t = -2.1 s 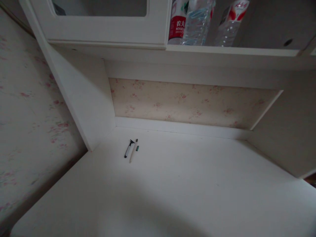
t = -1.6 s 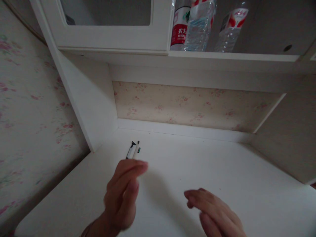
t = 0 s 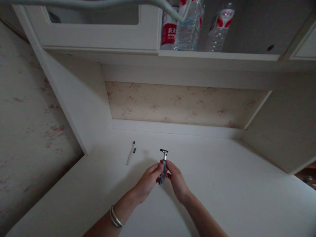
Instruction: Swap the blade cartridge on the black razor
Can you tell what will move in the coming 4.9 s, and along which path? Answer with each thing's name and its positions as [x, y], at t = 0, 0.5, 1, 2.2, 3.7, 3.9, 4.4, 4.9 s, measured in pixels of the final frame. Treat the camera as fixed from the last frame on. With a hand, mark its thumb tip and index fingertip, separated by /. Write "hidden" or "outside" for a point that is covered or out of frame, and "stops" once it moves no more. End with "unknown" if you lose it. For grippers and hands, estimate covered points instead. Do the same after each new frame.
black and silver razor handle: [163, 168] [171, 174] [164, 180] [165, 186] [164, 184] [165, 184] [167, 180] [169, 176]
green-striped blade cartridge: [164, 151] [170, 157] [162, 162] [163, 171] [162, 169] [162, 170] [159, 165] [158, 162]
left hand: [163, 164]/[167, 171] [169, 174]/[169, 180] [156, 163]/[162, 159] [159, 173]/[163, 163] [158, 172]/[161, 162] [159, 172]/[161, 162] [156, 169]/[158, 158] [158, 166]/[157, 158]
right hand: [167, 161]/[161, 163] [172, 165]/[166, 171] [166, 170]/[161, 180] [164, 174]/[159, 189] [164, 174]/[162, 186] [165, 174]/[164, 187] [166, 172]/[163, 183] [167, 169]/[164, 165]

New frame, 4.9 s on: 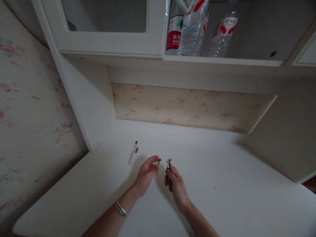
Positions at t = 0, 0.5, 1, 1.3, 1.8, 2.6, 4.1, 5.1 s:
black and silver razor handle: [169, 176] [175, 166] [172, 162] [173, 163] [170, 166] [168, 165] stops
green-striped blade cartridge: [159, 162] [161, 168] [162, 168] [163, 169] [162, 169] [162, 169] [167, 178] [155, 161]
left hand: [159, 165]/[158, 158] [164, 174]/[160, 161] [166, 175]/[161, 162] [167, 176]/[163, 163] [166, 175]/[162, 163] [164, 175]/[161, 162] [165, 177]/[167, 176] [151, 161]/[153, 158]
right hand: [167, 169]/[165, 165] [175, 167]/[173, 164] [173, 163]/[171, 160] [173, 163]/[171, 163] [172, 161]/[171, 163] [165, 167]/[163, 171] [169, 171]/[171, 180] [132, 157]/[134, 159]

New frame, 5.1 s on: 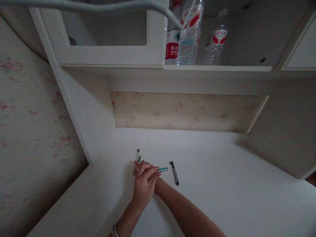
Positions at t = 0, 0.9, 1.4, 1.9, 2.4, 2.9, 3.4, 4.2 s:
white toothbrush: [136, 158] [148, 159] [173, 179] [174, 184] [173, 182] [172, 182] [171, 184] [171, 185]
right hand: [137, 167]/[139, 169] [153, 172]/[150, 172] [174, 185]/[172, 183] [175, 186]/[170, 179] [176, 183]/[169, 190] [174, 185]/[165, 191] [174, 186]/[165, 193] [173, 187]/[165, 195]

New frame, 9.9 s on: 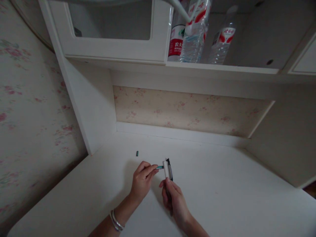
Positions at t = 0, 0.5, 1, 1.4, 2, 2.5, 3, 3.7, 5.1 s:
white toothbrush: [167, 176] [165, 178] [162, 181] [162, 180] [165, 177] [161, 181] stops

